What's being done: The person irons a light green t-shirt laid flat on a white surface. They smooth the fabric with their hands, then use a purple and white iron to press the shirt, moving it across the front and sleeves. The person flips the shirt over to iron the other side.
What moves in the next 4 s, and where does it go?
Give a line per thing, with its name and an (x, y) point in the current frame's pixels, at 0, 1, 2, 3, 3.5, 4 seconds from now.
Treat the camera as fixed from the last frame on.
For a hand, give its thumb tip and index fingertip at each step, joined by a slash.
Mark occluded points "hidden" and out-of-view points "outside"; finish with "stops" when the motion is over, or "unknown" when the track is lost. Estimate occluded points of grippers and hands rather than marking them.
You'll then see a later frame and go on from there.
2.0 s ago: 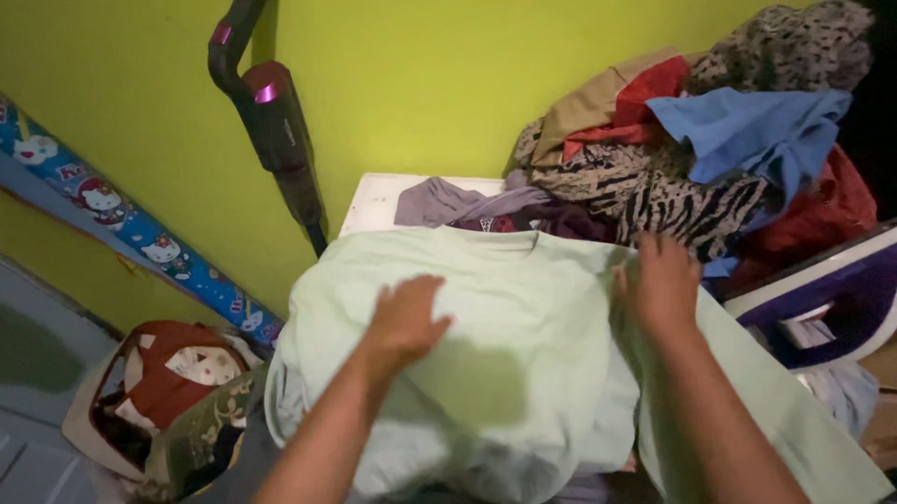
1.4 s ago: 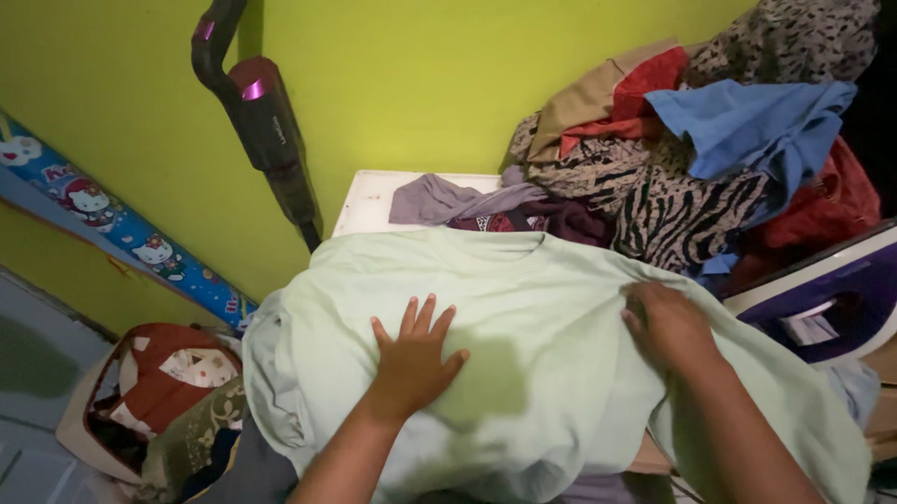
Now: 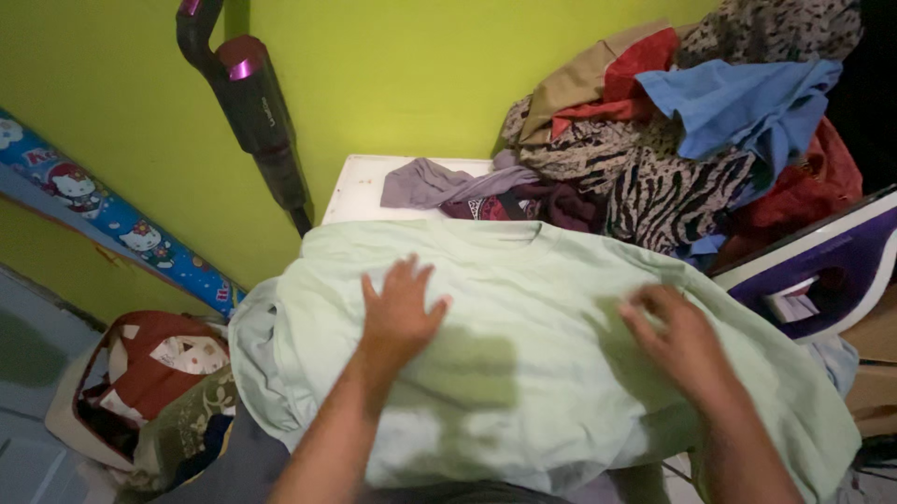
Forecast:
light green t-shirt: (498, 350) (491, 327) (485, 334) (504, 328) (501, 321) (497, 320)
left hand: (448, 301)/(429, 265) (413, 285)/(395, 242) (328, 383)/(327, 359) (424, 286)/(404, 221) (427, 253)/(406, 211) unknown
right hand: (625, 315)/(632, 308) (600, 253)/(614, 234) (600, 254)/(613, 232) (598, 255)/(621, 233) (579, 257)/(585, 233) (405, 366)/(401, 358)

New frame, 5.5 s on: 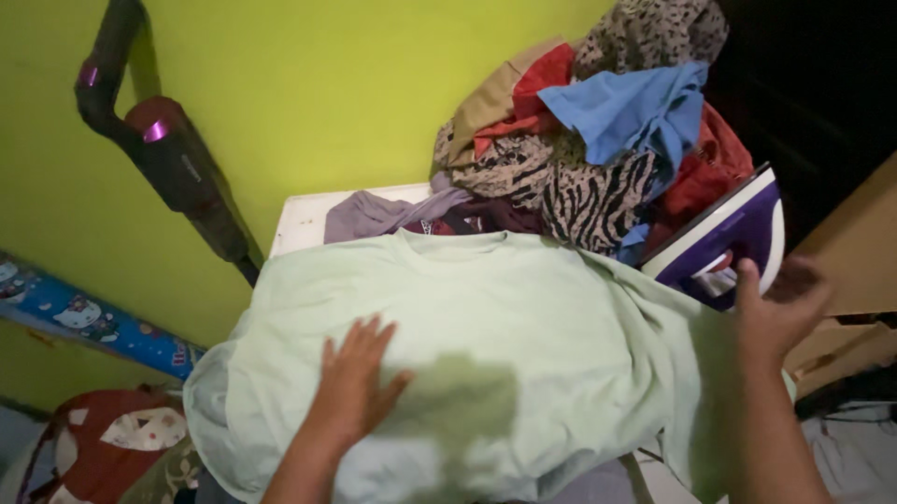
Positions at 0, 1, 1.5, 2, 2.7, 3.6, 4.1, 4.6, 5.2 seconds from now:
light green t-shirt: (448, 357) (440, 341) (453, 337) (430, 352) (383, 341) stops
purple and white iron: (722, 245) (716, 245) outside (818, 294) (338, 331) (330, 313) (329, 313) (340, 309) (352, 296)
left hand: (406, 377)/(389, 325) (693, 361)/(715, 358) (678, 366)/(686, 343) (608, 338)/(619, 289) (228, 333)/(219, 311) (233, 321)/(209, 301) (235, 321)/(213, 301) (251, 319)/(234, 301) (283, 323)/(271, 304)
right hand: (747, 262)/(795, 256) (709, 267)/(708, 273) outside (775, 338)/(825, 339) (306, 330)/(349, 298) (291, 305)/(332, 282) (289, 303)/(332, 279) (298, 300)/(342, 280) (318, 287)/(359, 267)

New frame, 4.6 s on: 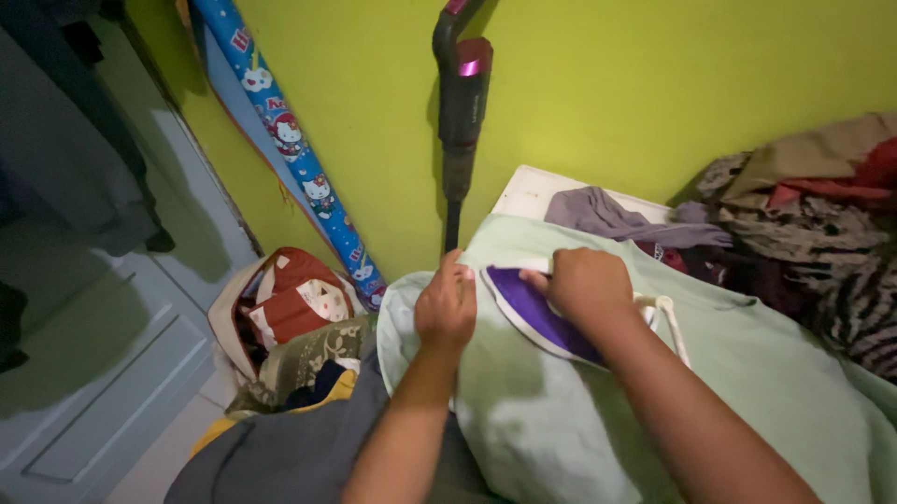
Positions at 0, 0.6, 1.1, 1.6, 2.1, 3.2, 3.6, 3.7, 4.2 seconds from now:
purple and white iron: (556, 312) (570, 305) (569, 297) (564, 258) (570, 270) (578, 282) (577, 274) (576, 257) (578, 280)
left hand: (468, 274)/(459, 250) (486, 291)/(482, 267) (495, 299)/(482, 263) (496, 300)/(481, 264) (499, 300)/(482, 264) (498, 300)/(481, 263) (496, 303)/(481, 265) (496, 300)/(481, 263) (484, 294)/(480, 262)
right hand: (519, 281)/(565, 283) (540, 278)/(584, 277) (538, 269)/(581, 266) (533, 228)/(573, 231) (537, 242)/(579, 240) (548, 265)/(581, 254) (546, 249)/(590, 245) (544, 227)/(587, 230) (547, 260)/(582, 249)

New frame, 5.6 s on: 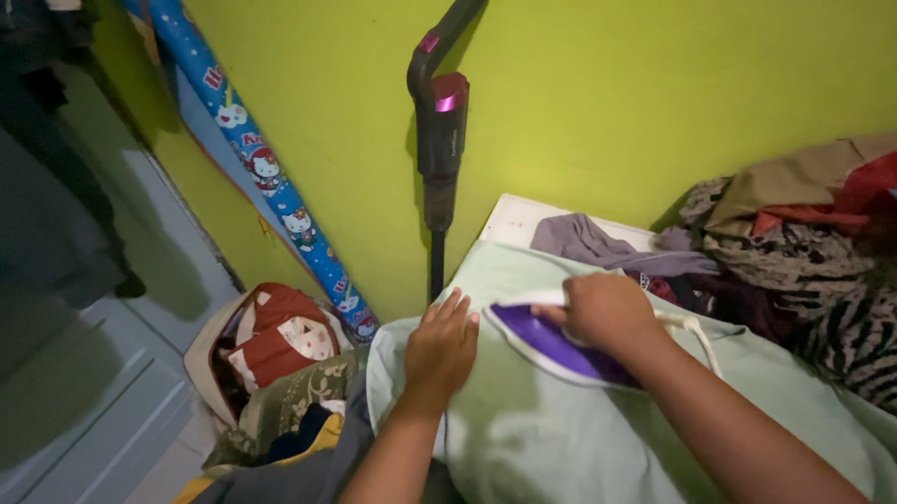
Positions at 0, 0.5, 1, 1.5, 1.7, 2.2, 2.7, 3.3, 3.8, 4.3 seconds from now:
purple and white iron: (568, 340) (557, 296) (558, 378) (601, 427) (645, 458) (605, 315) (601, 319) (651, 417) (591, 318) (695, 481)
left hand: (475, 318)/(467, 299) (465, 309)/(462, 298) (466, 310)/(463, 300) (470, 318)/(461, 302) (479, 326)/(461, 302) (483, 336)/(461, 300) (531, 359)/(530, 321) stops
right hand: (535, 312)/(581, 310) (517, 268)/(557, 262) (523, 357)/(564, 341) (572, 407)/(608, 387) (612, 434)/(655, 415) (568, 280)/(611, 283) (570, 283)/(615, 280) (619, 380)/(670, 385) (558, 278)/(598, 282) (659, 447)/(707, 437)

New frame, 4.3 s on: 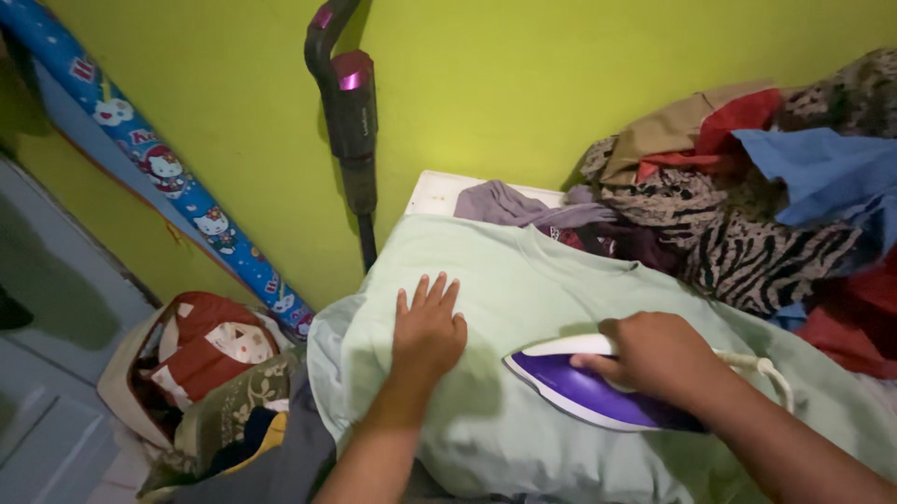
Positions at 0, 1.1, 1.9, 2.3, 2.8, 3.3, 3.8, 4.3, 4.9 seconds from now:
purple and white iron: (605, 385) (631, 392) (667, 375) (681, 363) (708, 371) (707, 368) (673, 370) (711, 328) (531, 339)
left hand: (458, 319)/(453, 284) (453, 317)/(447, 282) (479, 331)/(448, 280) (479, 334)/(450, 279) (478, 333)/(453, 279) (477, 332)/(454, 279) (477, 334)/(452, 281) (475, 330)/(454, 283) (384, 277)/(375, 251)
right hand: (573, 363)/(612, 347) (601, 370)/(639, 355) (634, 340)/(681, 338) (649, 323)/(698, 329) (682, 326)/(734, 338) (684, 330)/(729, 334) (644, 342)/(685, 335) (685, 289)/(732, 296) (511, 323)/(552, 306)

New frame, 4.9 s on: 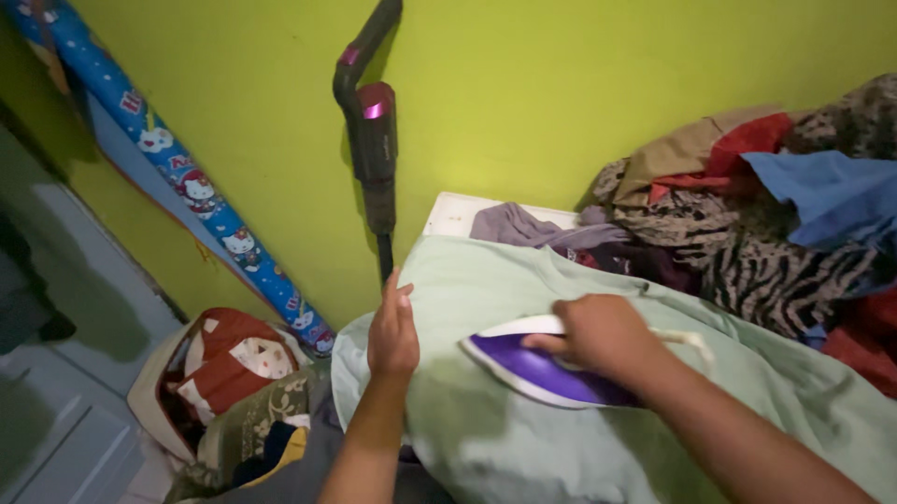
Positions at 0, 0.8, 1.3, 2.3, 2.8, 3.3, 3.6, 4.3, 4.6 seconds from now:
purple and white iron: (549, 364) (491, 307) (497, 309) (500, 276) (528, 329) (542, 383) (636, 355) (545, 326) (531, 327)
left hand: (404, 298)/(395, 272) (406, 295)/(385, 266) (411, 296)/(385, 265) (422, 300)/(421, 288) (424, 303)/(424, 296) (425, 302)/(424, 297) (425, 304)/(425, 298) (423, 301)/(421, 290) (420, 301)/(415, 282)
right hand: (530, 347)/(571, 331) (458, 294)/(496, 280) (471, 295)/(504, 280) (468, 258)/(504, 243) (508, 313)/(540, 297) (526, 371)/(555, 346) (604, 332)/(644, 326) (518, 312)/(553, 297) (499, 319)/(532, 300)

